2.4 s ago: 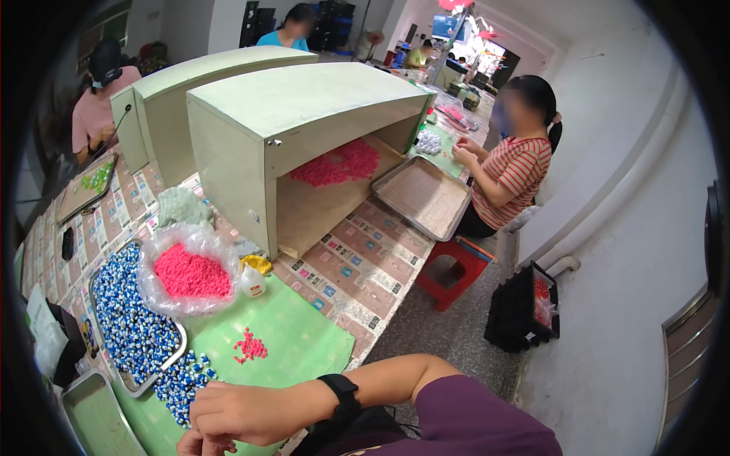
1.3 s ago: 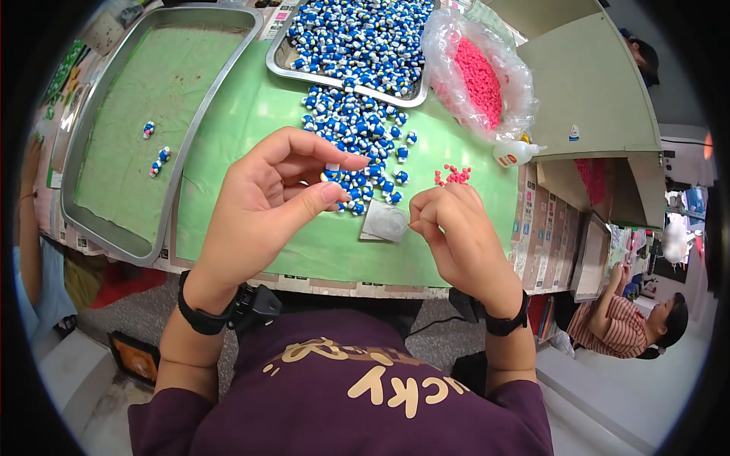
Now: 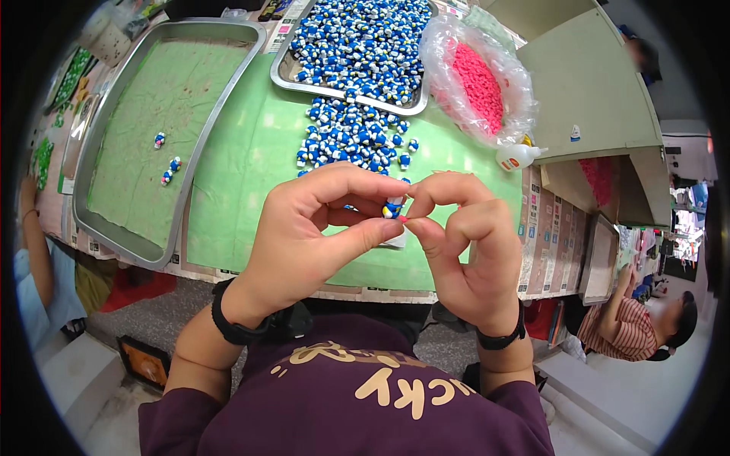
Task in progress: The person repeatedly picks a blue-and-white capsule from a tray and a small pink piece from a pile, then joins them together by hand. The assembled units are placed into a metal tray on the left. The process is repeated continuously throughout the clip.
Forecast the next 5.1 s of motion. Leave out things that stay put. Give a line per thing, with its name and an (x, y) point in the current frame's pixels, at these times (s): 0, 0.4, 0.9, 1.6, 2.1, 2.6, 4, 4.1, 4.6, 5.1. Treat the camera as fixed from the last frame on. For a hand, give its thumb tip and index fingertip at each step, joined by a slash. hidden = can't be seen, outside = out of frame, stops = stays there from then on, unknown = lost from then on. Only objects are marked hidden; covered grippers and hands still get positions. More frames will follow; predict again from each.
blue-and-white capsule figure: (392, 209) (394, 212) (397, 221) (159, 160) (133, 222) stops
blue-and-white capsule figure: hidden hidden hidden hidden hidden (294, 186) (282, 164) (280, 164) (313, 172) (327, 180)
left hand: (394, 230)/(401, 187) (393, 233)/(401, 191) (389, 239)/(403, 203) (155, 166)/(145, 134) (275, 176)/(272, 155) (294, 199)/(297, 178) (284, 175)/(294, 136) (282, 176)/(291, 135) (309, 179)/(327, 150) (315, 186)/(336, 164)
right hand: (414, 221)/(442, 233) (412, 226)/(434, 232) (402, 227)/(446, 220) (476, 206)/(481, 199) (479, 212)/(484, 207) (474, 217)/(478, 212) (462, 227)/(467, 225) (460, 229)/(464, 227) (460, 224)/(465, 221) (461, 221)/(466, 217)

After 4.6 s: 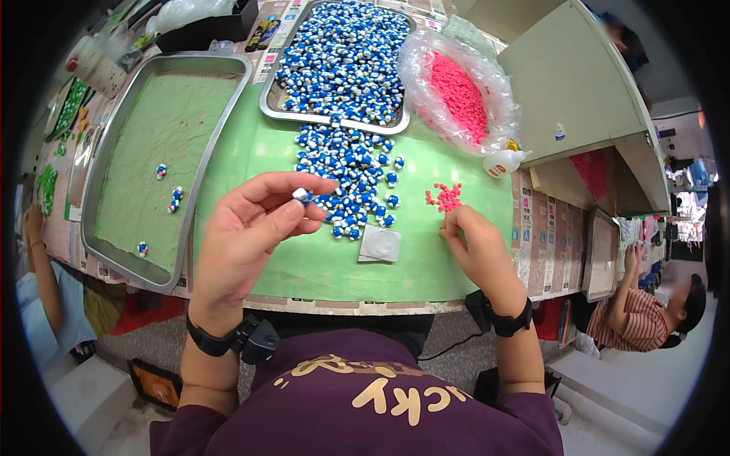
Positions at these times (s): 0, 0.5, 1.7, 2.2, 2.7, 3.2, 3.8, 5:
blue-and-white capsule figure: (301, 197) (313, 204) (374, 249) (325, 208) (334, 209) (371, 207) (378, 209) (158, 197)
small pink piece: hidden hidden (397, 254) (393, 245) (390, 235) (386, 224) (384, 216) hidden
left hand: (298, 205)/(313, 176) (303, 211)/(322, 188) (384, 252)/(391, 247) (321, 219)/(331, 193) (325, 219)/(336, 193) (357, 219)/(361, 193) (370, 229)/(367, 202) (162, 199)/(156, 195)
right hand: (451, 234)/(456, 230) (452, 231)/(456, 227) (413, 258)/(419, 260) (419, 241)/(413, 240) (417, 241)/(414, 238) (395, 231)/(421, 234) (389, 223)/(413, 232) (452, 198)/(453, 195)

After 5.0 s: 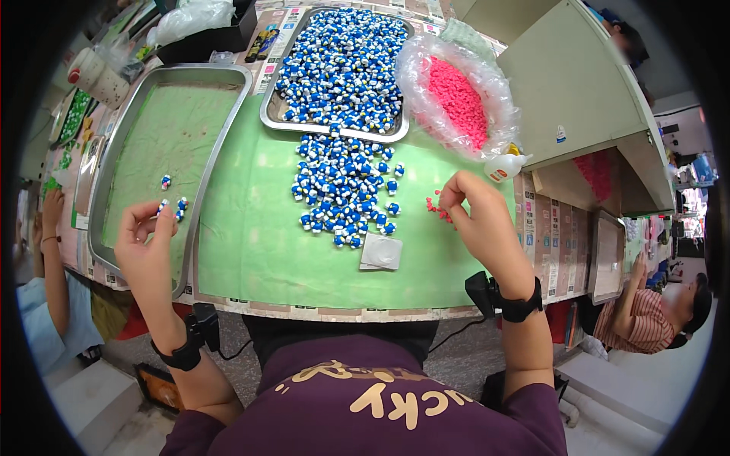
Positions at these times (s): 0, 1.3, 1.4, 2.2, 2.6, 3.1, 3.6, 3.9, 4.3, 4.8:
blue-and-white capsule figure: (164, 207) (189, 210) stops
blue-and-white capsule figure: hidden (314, 215) (319, 210) (330, 217) (320, 212) (351, 216) (380, 218) (384, 225) (381, 231) (169, 196)
small pink piece: hidden hidden hidden hidden hidden (395, 244) (387, 228) (389, 232) (386, 237) hidden
left hand: (167, 209)/(162, 205) (320, 224)/(330, 200) (322, 221)/(330, 192) (320, 229)/(330, 200) (312, 222)/(322, 197) (342, 228)/(351, 199) (374, 238)/(370, 204) (376, 246)/(379, 216) (366, 246)/(375, 223) (154, 193)/(149, 182)
right hand: (453, 204)/(454, 202) (438, 241)/(439, 236) (436, 246)/(437, 240) (413, 250)/(421, 234) (409, 252)/(409, 238) (409, 244)/(427, 233) (396, 234)/(432, 234) (397, 236)/(431, 235) (392, 236)/(435, 224) (445, 198)/(452, 192)

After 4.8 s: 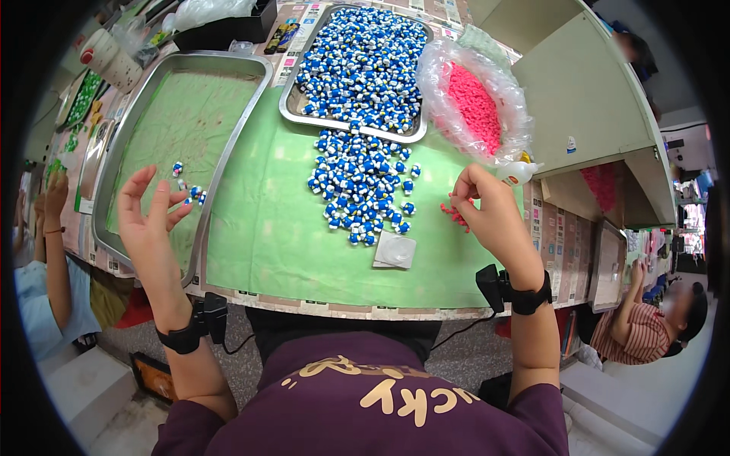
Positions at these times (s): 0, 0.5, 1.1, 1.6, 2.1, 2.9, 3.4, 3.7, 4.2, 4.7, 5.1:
blue-and-white capsule figure: hidden (333, 204) (326, 210) (333, 212) (342, 214) (309, 202) (310, 193) (314, 200) (331, 213) (335, 211) (351, 219)
left hand: (165, 180)/(160, 168) (334, 211)/(328, 197) (318, 210)/(334, 187) (319, 210)/(334, 195) (327, 217)/(335, 201) (299, 206)/(302, 190) (295, 201)/(298, 185) (303, 206)/(309, 183) (318, 225)/(329, 194) (322, 224)/(332, 193) (339, 231)/(344, 205)
right hand: (458, 201)/(465, 195) (446, 207)/(451, 203) (455, 233)/(456, 227) (448, 235)/(450, 230) (444, 233)/(449, 228) (426, 245)/(430, 238) (429, 228)/(430, 223) (434, 229)/(433, 225) (428, 241)/(435, 231) (426, 248)/(428, 241) (427, 248)/(432, 241)

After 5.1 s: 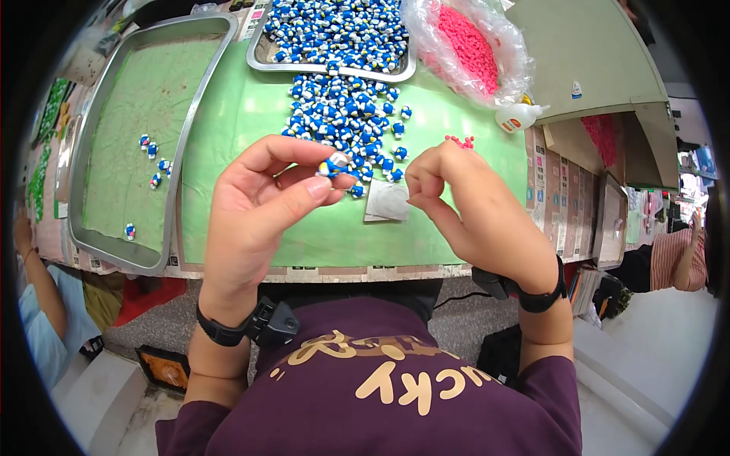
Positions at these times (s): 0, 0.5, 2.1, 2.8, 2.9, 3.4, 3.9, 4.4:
blue-and-white capsule figure: (333, 165) (382, 155) hidden hidden hidden hidden hidden hidden
small pink piece: (408, 202) (395, 168) hidden hidden hidden hidden hidden hidden
left hand: (319, 181)/(324, 150) (373, 184)/(363, 137) (132, 179)/(125, 172) outside outside outside outside unknown
right hand: (426, 197)/(433, 187) (410, 170)/(465, 176) (456, 165)/(457, 161) (232, 317)/(210, 259) (228, 316)/(211, 262) (211, 338)/(183, 294) (211, 325)/(200, 292) (242, 282)/(216, 268)

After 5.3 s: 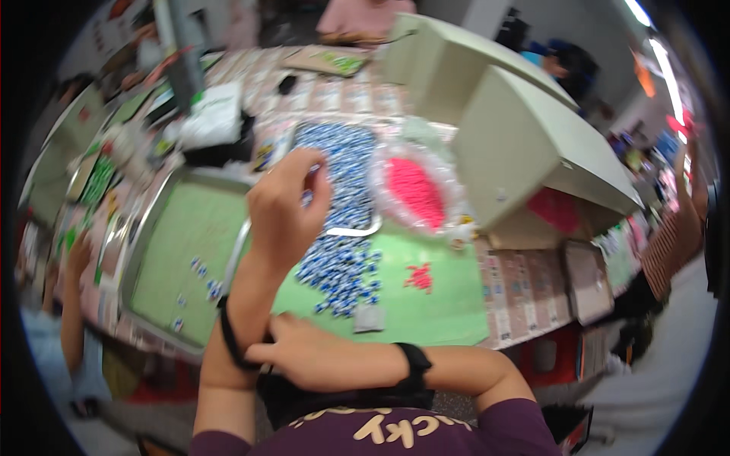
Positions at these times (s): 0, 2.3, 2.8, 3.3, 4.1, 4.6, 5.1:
blue-and-white capsule figure: hidden (325, 308) (325, 308) (325, 308) (325, 308) (320, 290) (315, 269)
left hand: (329, 175)/(330, 165) (498, 321)/(482, 292) (485, 341)/(478, 310) (489, 359)/(475, 327) (324, 315)/(317, 296) (320, 291)/(324, 281) (303, 267)/(317, 250)
right hand: (279, 362)/(258, 354) (569, 155)/(597, 150) (579, 155)/(573, 152) (535, 167)/(541, 164) (432, 276)/(431, 272) (416, 285)/(415, 282) (421, 289)/(415, 287)

